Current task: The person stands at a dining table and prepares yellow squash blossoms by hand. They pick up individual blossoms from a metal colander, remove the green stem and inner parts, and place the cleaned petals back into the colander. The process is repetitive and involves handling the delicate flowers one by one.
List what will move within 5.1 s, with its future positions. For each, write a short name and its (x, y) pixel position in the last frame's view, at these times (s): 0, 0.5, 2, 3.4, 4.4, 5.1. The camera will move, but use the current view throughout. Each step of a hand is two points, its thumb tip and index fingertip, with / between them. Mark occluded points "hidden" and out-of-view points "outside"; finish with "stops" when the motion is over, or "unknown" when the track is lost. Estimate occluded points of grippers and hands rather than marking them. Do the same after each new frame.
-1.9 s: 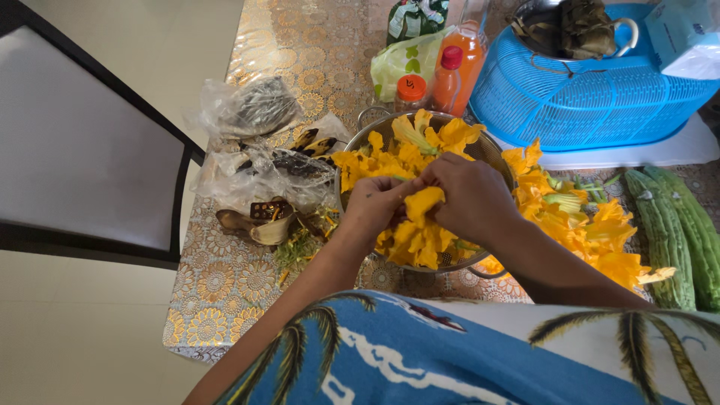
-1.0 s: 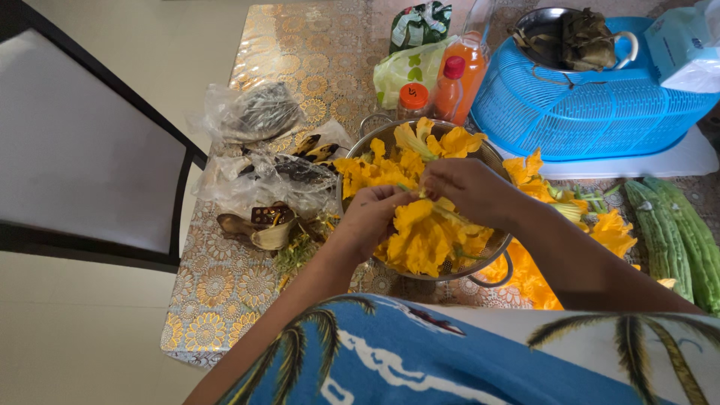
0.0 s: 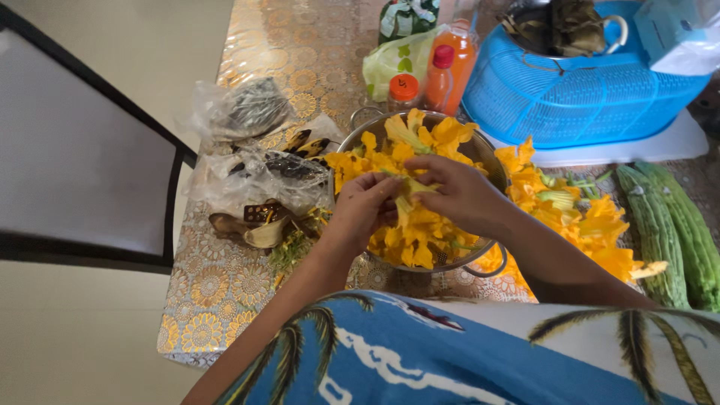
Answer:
yellow squash blossom: (412, 198) (560, 202) hidden hidden hidden hidden
yellow squash blossom: hidden (432, 194) (418, 189) (412, 210) stops
left hand: (395, 177)/(394, 185) (390, 181)/(394, 183) (408, 182)/(409, 170) (420, 201)/(417, 181) (414, 194)/(402, 182) (415, 199)/(404, 188)
right hand: (418, 199)/(408, 167) (582, 182)/(581, 166) (435, 172)/(433, 153) (432, 183)/(428, 176) (431, 177)/(425, 179) (433, 189)/(427, 184)

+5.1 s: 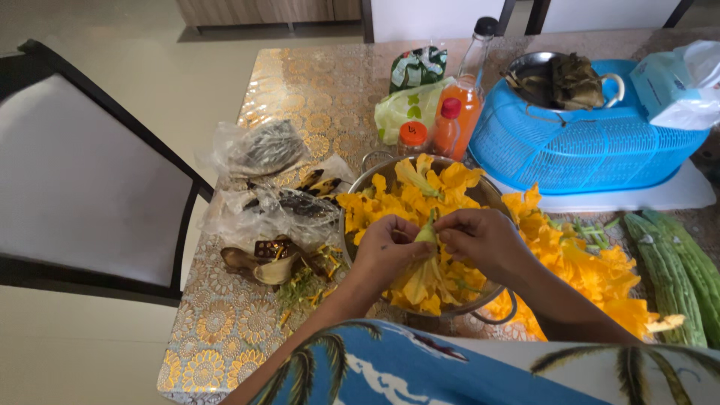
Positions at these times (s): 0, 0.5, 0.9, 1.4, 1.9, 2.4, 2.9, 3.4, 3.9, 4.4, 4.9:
yellow squash blossom: (425, 256) (421, 252) (418, 247) (421, 255) (434, 251) (429, 258) (431, 253) (418, 254) (422, 288) (384, 268) (410, 246)
left hand: (429, 247)/(417, 235) (419, 227)/(422, 223) (421, 237)/(406, 214) (423, 241)/(417, 224) (438, 248)/(427, 232) (429, 250)/(426, 241) (435, 244)/(428, 240) (422, 248)/(416, 242) (425, 273)/(420, 265) (373, 247)/(376, 246) (415, 235)/(407, 225)
right hand: (445, 238)/(439, 232) (441, 227)/(434, 224) (431, 222)/(429, 224) (450, 233)/(439, 228) (447, 244)/(443, 236) (450, 248)/(445, 242) (448, 247)/(437, 244) (444, 245)/(436, 241) (351, 223)/(347, 216) (356, 186)/(345, 177) (422, 234)/(424, 225)

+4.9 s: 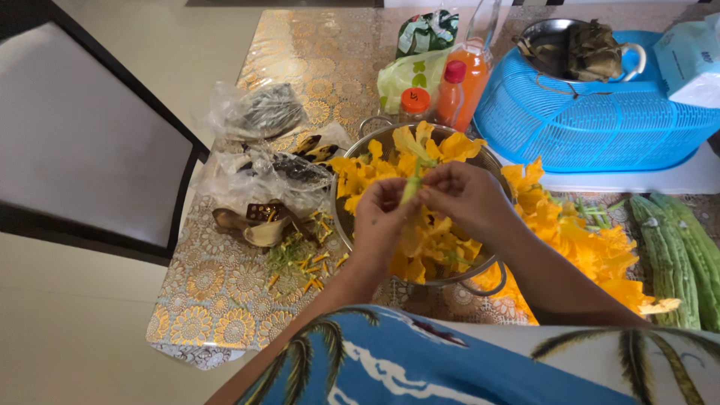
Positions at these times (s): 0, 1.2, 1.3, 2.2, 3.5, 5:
yellow squash blossom: (412, 207) (438, 221) (437, 220) (436, 221) (434, 243) hidden
left hand: (418, 196)/(410, 185) (436, 209)/(425, 199) (434, 209)/(424, 198) (420, 200)/(416, 197) (423, 213)/(419, 217) (430, 228)/(428, 227)
right hand: (425, 195)/(427, 186) (441, 210)/(443, 205) (440, 211)/(443, 206) (441, 200)/(437, 182) (435, 213)/(434, 207) (409, 203)/(409, 194)

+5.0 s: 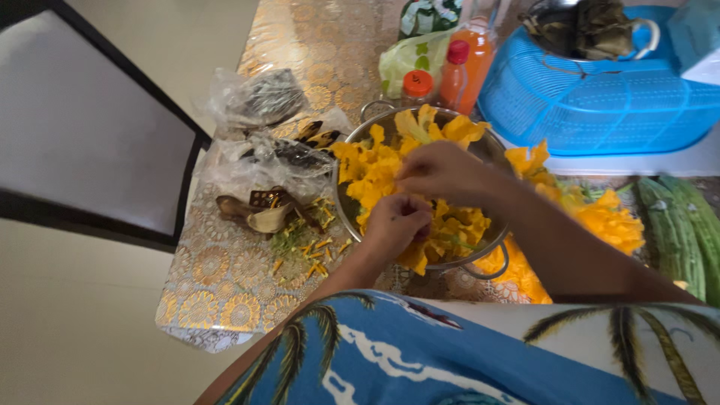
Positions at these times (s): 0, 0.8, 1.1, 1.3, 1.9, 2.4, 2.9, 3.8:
yellow squash blossom: (416, 127) (424, 136) (416, 145) (418, 169) (415, 186) (418, 191) (412, 186) (421, 189)
green blossom stem: hidden hidden hidden (445, 165) (441, 175) (461, 166) hidden hidden
left hand: (428, 214)/(427, 213) (408, 200)/(409, 194) (411, 178)/(405, 149) (429, 186)/(424, 154) (425, 192)/(415, 182) (431, 198)/(417, 190) (422, 194)/(409, 181) (438, 190)/(424, 189)
right hand: (407, 188)/(407, 180) (451, 158)/(443, 155) (464, 162)/(458, 155) (458, 161)/(449, 155) (443, 178)/(441, 171) (488, 136)/(486, 138) (611, 147)/(614, 141) (440, 178)/(445, 181)

